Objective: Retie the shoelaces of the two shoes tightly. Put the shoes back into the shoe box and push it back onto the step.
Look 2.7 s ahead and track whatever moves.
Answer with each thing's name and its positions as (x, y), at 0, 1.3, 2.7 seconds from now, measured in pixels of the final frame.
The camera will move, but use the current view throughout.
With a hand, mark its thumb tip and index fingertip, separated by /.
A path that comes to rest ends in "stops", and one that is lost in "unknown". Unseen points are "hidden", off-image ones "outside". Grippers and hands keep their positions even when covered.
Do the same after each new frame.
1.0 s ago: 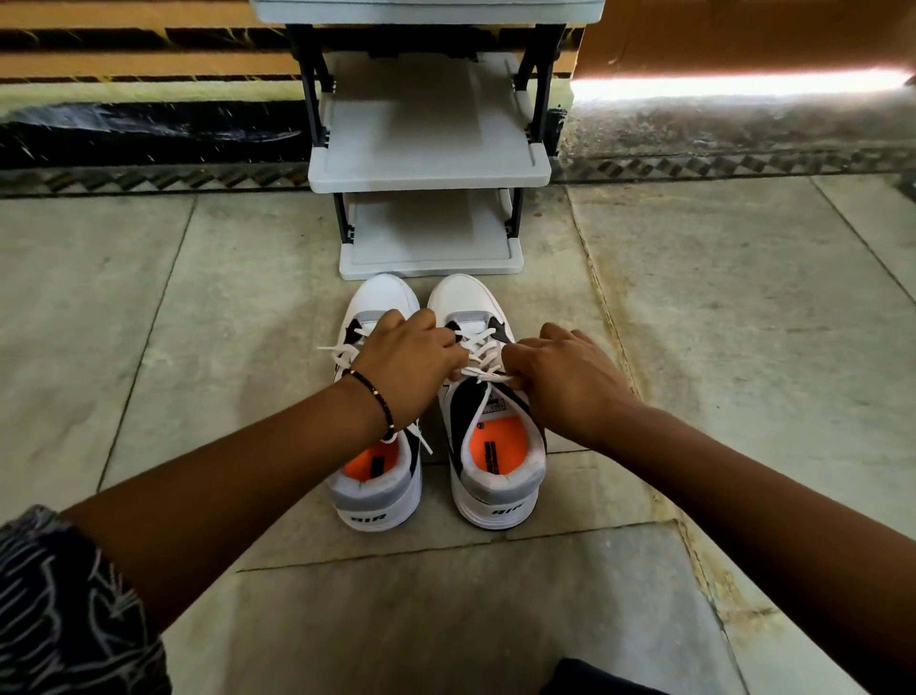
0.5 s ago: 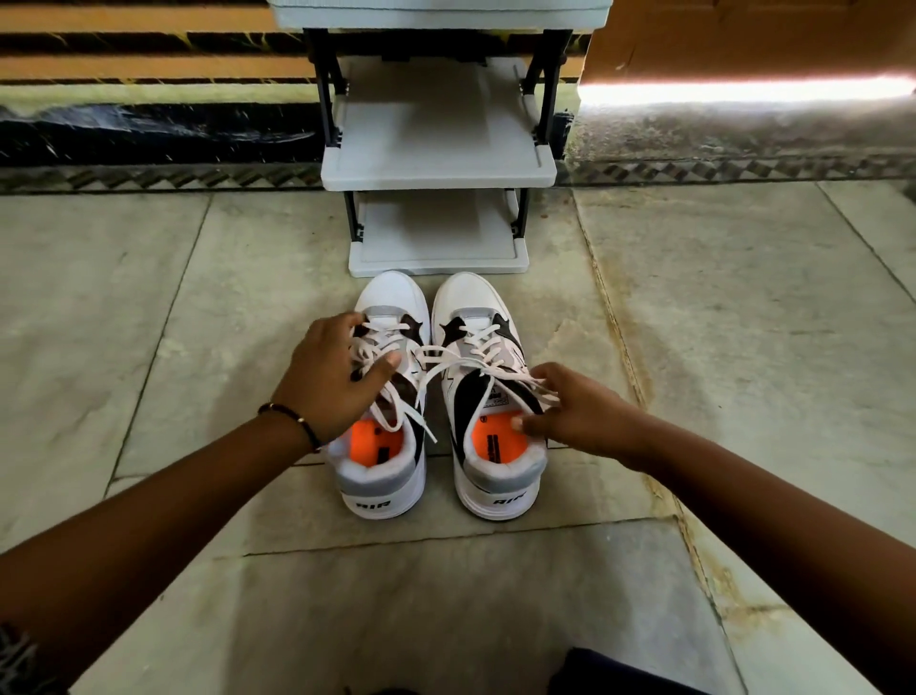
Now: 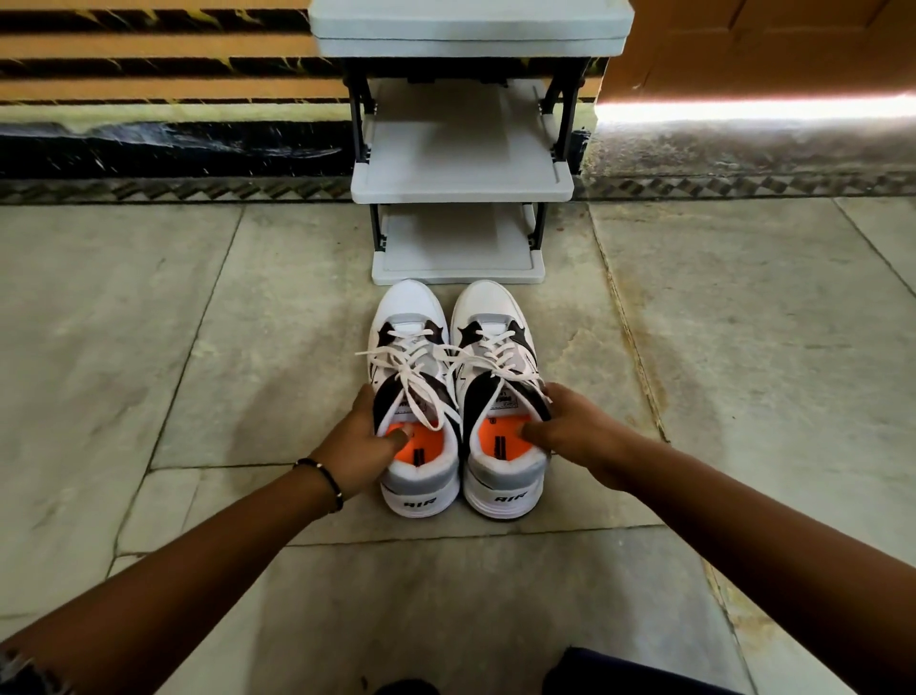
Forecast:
white and black sneaker: (412, 397) (405, 277) outside
white and black sneaker: (498, 397) (531, 282) outside
left hand: (414, 423)/(405, 375) (414, 436)/(445, 400) outside
right hand: (514, 432)/(517, 402) (652, 513)/(599, 487) outside

